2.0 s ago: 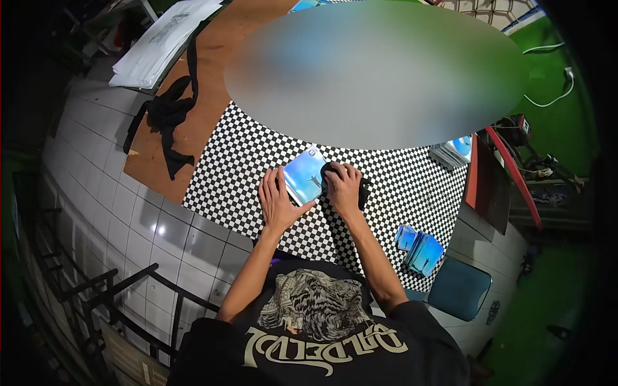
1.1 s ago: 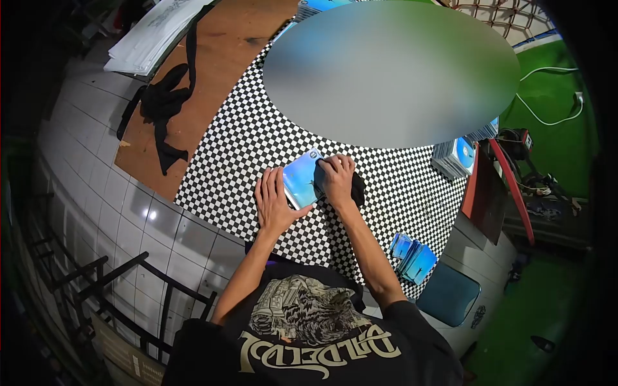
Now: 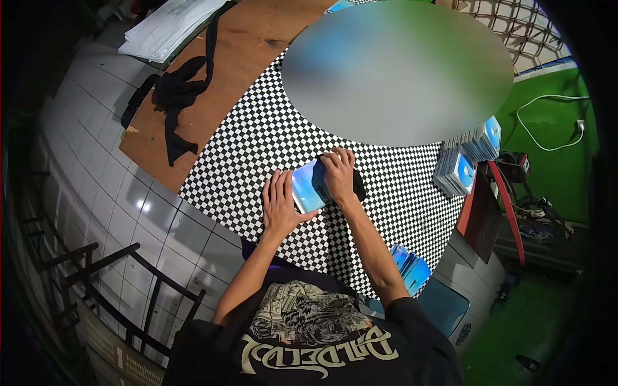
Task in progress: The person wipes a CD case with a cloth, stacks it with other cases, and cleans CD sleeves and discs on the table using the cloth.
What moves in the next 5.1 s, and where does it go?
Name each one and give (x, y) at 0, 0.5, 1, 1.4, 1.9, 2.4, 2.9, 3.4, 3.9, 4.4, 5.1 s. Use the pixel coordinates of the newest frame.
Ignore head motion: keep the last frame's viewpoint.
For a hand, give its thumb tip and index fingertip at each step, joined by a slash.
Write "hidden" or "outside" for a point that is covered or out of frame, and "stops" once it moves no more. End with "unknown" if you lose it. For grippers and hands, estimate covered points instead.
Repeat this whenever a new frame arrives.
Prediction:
small black wiping cloth: (341, 181) (342, 189) (343, 186) (339, 188) (337, 188) (336, 187) (337, 183) (339, 180) (341, 180) (348, 186) (353, 197)
right hand: (327, 166)/(321, 158) (325, 174)/(322, 162) (326, 170)/(321, 159) (319, 176)/(316, 162) (321, 187)/(316, 172) (320, 182)/(315, 170) (320, 174)/(315, 167) (331, 169)/(326, 165) (333, 166)/(329, 162) (345, 184)/(340, 182) (349, 196)/(348, 193)

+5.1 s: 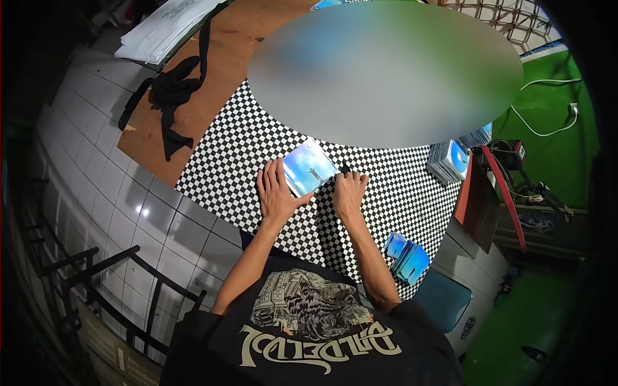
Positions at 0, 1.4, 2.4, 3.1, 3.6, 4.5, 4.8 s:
small black wiping cloth: (347, 184) (337, 187) (334, 186) (328, 184) (323, 180) stops
left hand: (311, 195)/(280, 160) (308, 195)/(279, 159) (306, 197)/(279, 159) (302, 198)/(275, 158) (302, 199)/(275, 159) (294, 200)/(274, 158) (294, 197)/(273, 157)
right hand: (342, 184)/(341, 181) (322, 180)/(318, 175) (318, 175)/(314, 168) (306, 171)/(301, 163) (294, 167)/(290, 161) (293, 163)/(290, 156) (281, 170)/(278, 163)

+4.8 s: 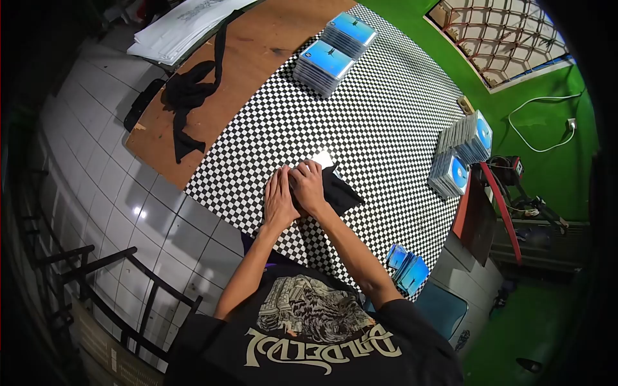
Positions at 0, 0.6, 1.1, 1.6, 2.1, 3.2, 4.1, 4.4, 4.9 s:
right hand: (292, 180)/(289, 173) (295, 180)/(294, 173) (301, 192)/(300, 186) (314, 211)/(310, 204) (337, 188)/(335, 181) (334, 190)/(332, 183) (324, 195)/(320, 188) (322, 191)/(318, 185) (321, 185)/(317, 179)

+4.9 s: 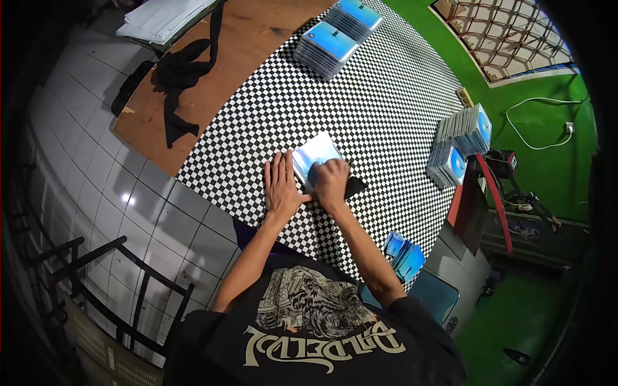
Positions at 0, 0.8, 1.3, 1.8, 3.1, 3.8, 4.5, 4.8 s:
small black wiping cloth: (340, 183) (339, 169) (337, 179) (344, 183) (352, 179) (353, 183) (354, 177) (350, 181)
left hand: (306, 191)/(287, 151) (314, 194)/(288, 151) (292, 184)/(287, 151) (294, 189)/(286, 151) (317, 193)/(289, 150) (316, 192)/(291, 150) (316, 194)/(290, 150) (312, 193)/(294, 147)
right hand: (322, 170)/(318, 164) (324, 146)/(321, 139) (295, 172)/(293, 163) (312, 200)/(308, 191) (333, 182)/(340, 166) (328, 195)/(331, 179) (346, 170)/(346, 156) (346, 165)/(344, 158)

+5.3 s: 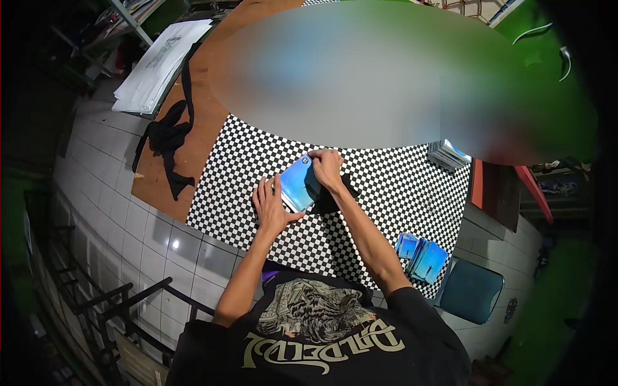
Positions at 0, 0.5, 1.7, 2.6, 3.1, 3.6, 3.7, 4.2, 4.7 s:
blue CD case: (301, 183) (301, 182) (312, 181) (292, 184) (290, 185) (294, 183) (294, 183) (291, 177) (277, 180)
small black wiping cloth: (329, 190) (331, 189) (341, 203) (344, 198) (341, 196) (344, 203) (343, 202) (340, 193) (329, 187)
left hand: (300, 215)/(276, 176) (300, 214)/(277, 176) (322, 230)/(295, 197) (296, 211)/(290, 161) (297, 211)/(291, 162) (299, 211)/(289, 161) (298, 210)/(289, 161) (301, 203)/(288, 155) (294, 208)/(264, 160)
right hand: (316, 159)/(310, 155) (313, 154)/(312, 145) (346, 189)/(348, 187) (328, 166)/(328, 166) (312, 169)/(312, 166) (316, 201)/(316, 195) (316, 198)/(316, 194) (312, 163)/(310, 161) (298, 199)/(293, 186)

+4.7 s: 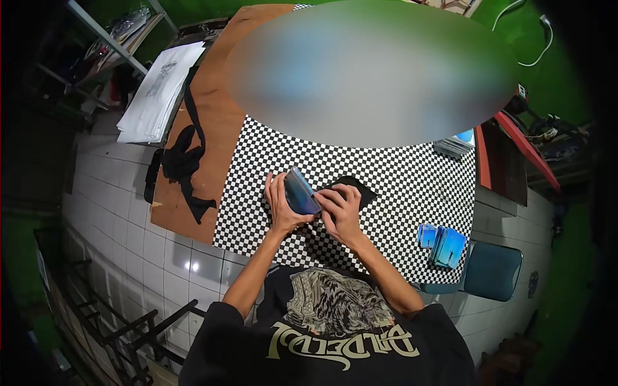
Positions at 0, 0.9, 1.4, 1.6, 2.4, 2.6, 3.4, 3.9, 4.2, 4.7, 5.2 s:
blue CD case: (300, 192) (283, 202) (300, 185) (290, 186) (294, 194) (293, 195) (306, 178) (295, 194) stops
small black wiping cloth: (351, 192) (351, 192) (326, 193) (325, 194) (330, 197) (327, 194) (359, 203) (356, 195) (335, 203) (336, 199) (326, 191)
left hand: (320, 216)/(284, 174) (305, 201)/(275, 177) (316, 205)/(278, 168) (304, 206)/(271, 171) (306, 214)/(287, 175) (306, 214)/(288, 175) (319, 205)/(312, 155) (304, 215)/(270, 175) (300, 222)/(269, 186) stops
right hand: (324, 207)/(318, 195) (289, 200)/(277, 178) (330, 216)/(326, 209) (330, 208)/(327, 202) (311, 186)/(306, 182) (307, 178)/(304, 174) (374, 193)/(371, 188) (354, 184)/(348, 182) (315, 192)/(310, 189) (326, 194)/(318, 186) (318, 184)/(312, 180)

